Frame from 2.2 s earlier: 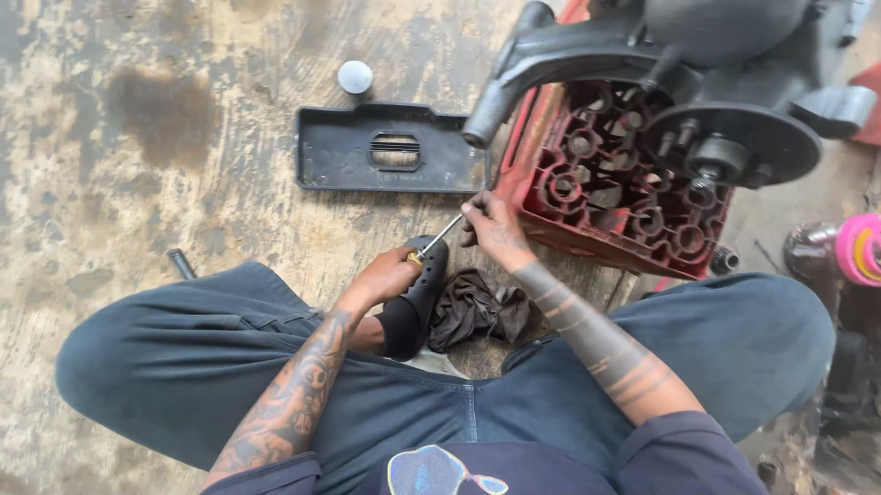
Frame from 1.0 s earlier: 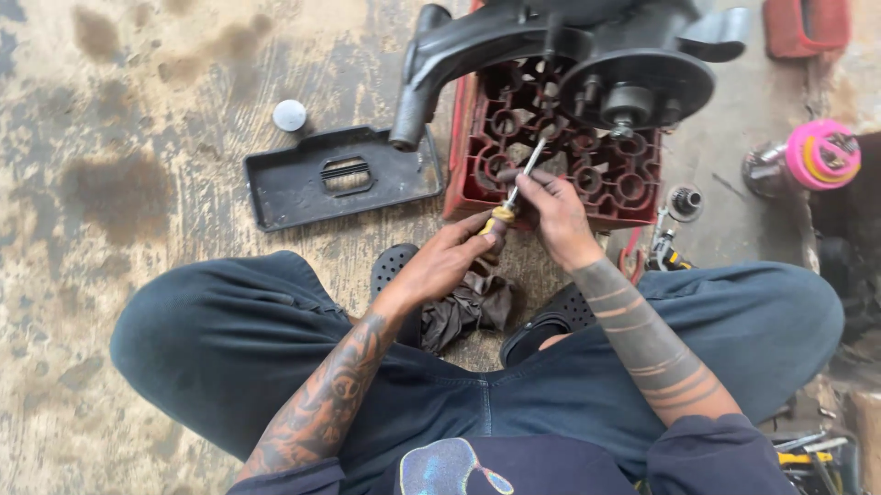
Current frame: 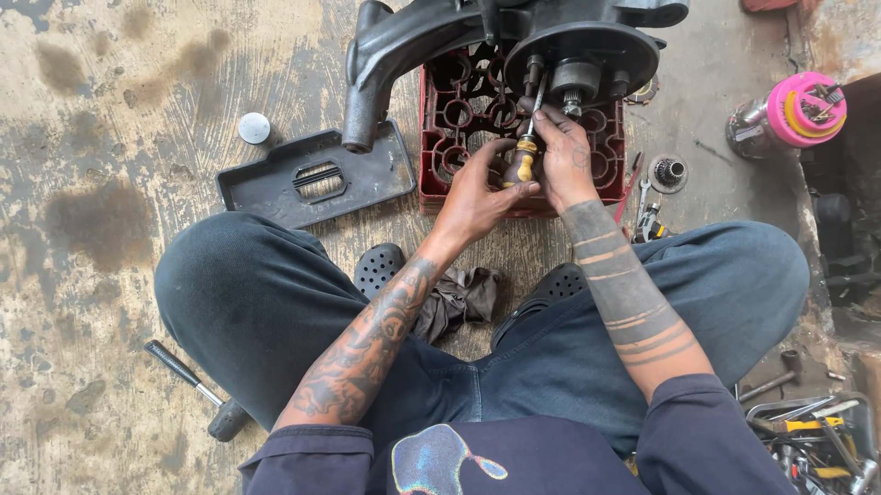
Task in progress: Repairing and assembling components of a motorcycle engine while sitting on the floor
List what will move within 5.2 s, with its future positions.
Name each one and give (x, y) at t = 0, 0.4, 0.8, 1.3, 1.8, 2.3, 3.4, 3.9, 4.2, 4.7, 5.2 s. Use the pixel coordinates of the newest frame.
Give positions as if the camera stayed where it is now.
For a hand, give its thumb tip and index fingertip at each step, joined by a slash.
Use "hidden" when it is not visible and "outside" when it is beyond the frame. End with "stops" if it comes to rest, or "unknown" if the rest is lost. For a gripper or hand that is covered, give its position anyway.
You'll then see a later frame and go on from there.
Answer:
yellow and brown handled screwdriver: (530, 135) (533, 135) (535, 132) (546, 131) (544, 135) (542, 136) (545, 134) (548, 137) (541, 134) stops
left hand: (538, 183)/(511, 142) (543, 182)/(517, 140) (535, 170)/(520, 143) (557, 168)/(543, 175) (545, 164)/(551, 172) (547, 178)/(533, 179) (550, 165)/(550, 176) (533, 158)/(515, 169) (504, 155)/(501, 129) (492, 171)/(485, 139) (493, 175)/(479, 167)
right hand: (534, 111)/(523, 99) (536, 111)/(526, 99) (544, 112)/(528, 100) (554, 111)/(527, 118) (535, 143)/(522, 140) (523, 143)/(524, 134) (544, 125)/(521, 116) (551, 132)/(537, 118) (548, 141)/(541, 121) (547, 133)/(551, 106) (535, 137)/(555, 105)

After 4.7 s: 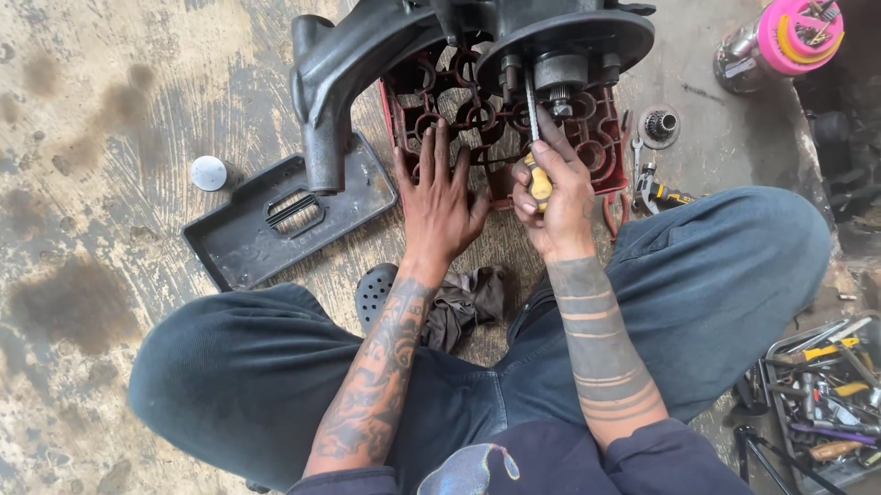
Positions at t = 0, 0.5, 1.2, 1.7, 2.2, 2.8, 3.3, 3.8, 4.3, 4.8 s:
yellow and brown handled screwdriver: (537, 143) (532, 138) (533, 151) (533, 153) (533, 159) (524, 159) (529, 160) (529, 158) (517, 161) (507, 172)
left hand: (483, 189)/(467, 151) (484, 192)/(467, 181) (559, 214)/(542, 208) (573, 220)/(537, 202) (560, 217)/(525, 200) (560, 215)/(535, 196) (565, 215)/(523, 192) (540, 210)/(547, 192) (525, 194)/(532, 191) (507, 206)/(514, 204)
right hand: (540, 146)/(537, 111) (526, 150)/(542, 110) (530, 136)/(536, 129) (522, 127)/(513, 137) (518, 129)/(513, 137) (515, 127)/(506, 136) (522, 130)/(512, 135) (528, 119)/(514, 125) (528, 108)/(511, 118) (516, 87)/(507, 99)

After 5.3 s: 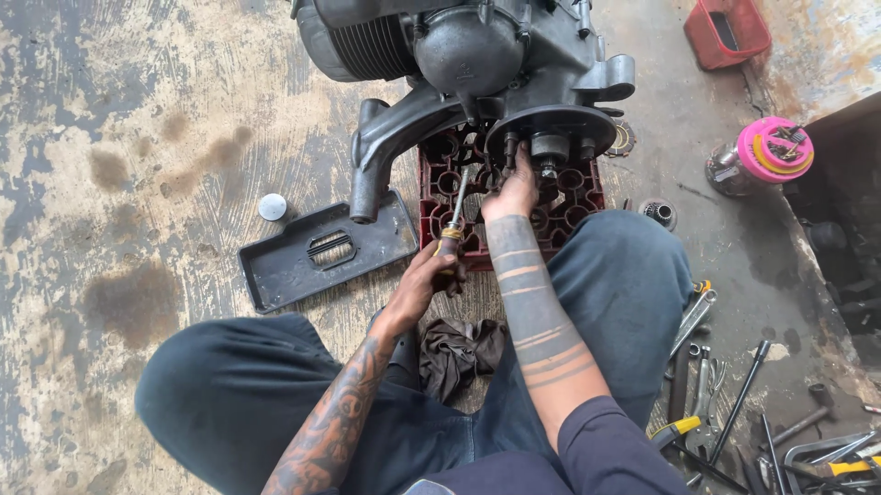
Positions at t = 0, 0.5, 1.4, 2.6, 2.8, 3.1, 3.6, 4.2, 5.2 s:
yellow and brown handled screwdriver: (453, 230) (366, 246) (300, 240) (252, 247) (253, 246) (307, 239) (527, 237) (559, 223) (550, 215)
left hand: (450, 258)/(459, 254) (368, 275)/(385, 266) (309, 271)/(326, 259) (272, 275)/(283, 262) (275, 280)/(287, 267) (322, 273)/(330, 260) (516, 294)/(500, 278) (554, 226)/(550, 198) (547, 211)/(546, 184)
right hand: (520, 140)/(513, 155) (527, 134)/(519, 137) (519, 145)/(514, 152) (401, 270)/(404, 271) (393, 263)/(396, 272) (373, 292)/(371, 299) (520, 245)/(509, 234) (555, 233)/(563, 203) (547, 221)/(551, 197)

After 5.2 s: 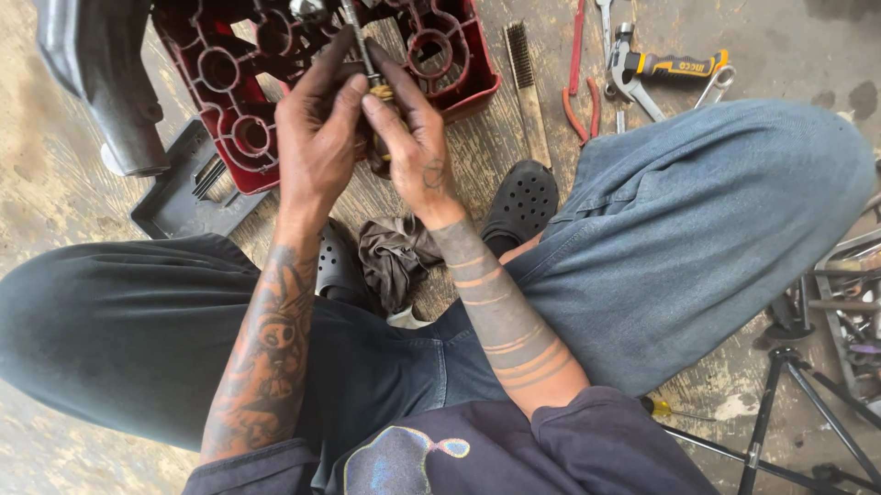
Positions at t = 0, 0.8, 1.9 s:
yellow and brown handled screwdriver: (376, 85) (367, 73) (357, 70)
left hand: (363, 82)/(346, 30) (361, 66)/(343, 23) (347, 56)/(334, 17)
right hand: (369, 102)/(370, 49) (363, 91)/(359, 40) (355, 83)/(352, 34)

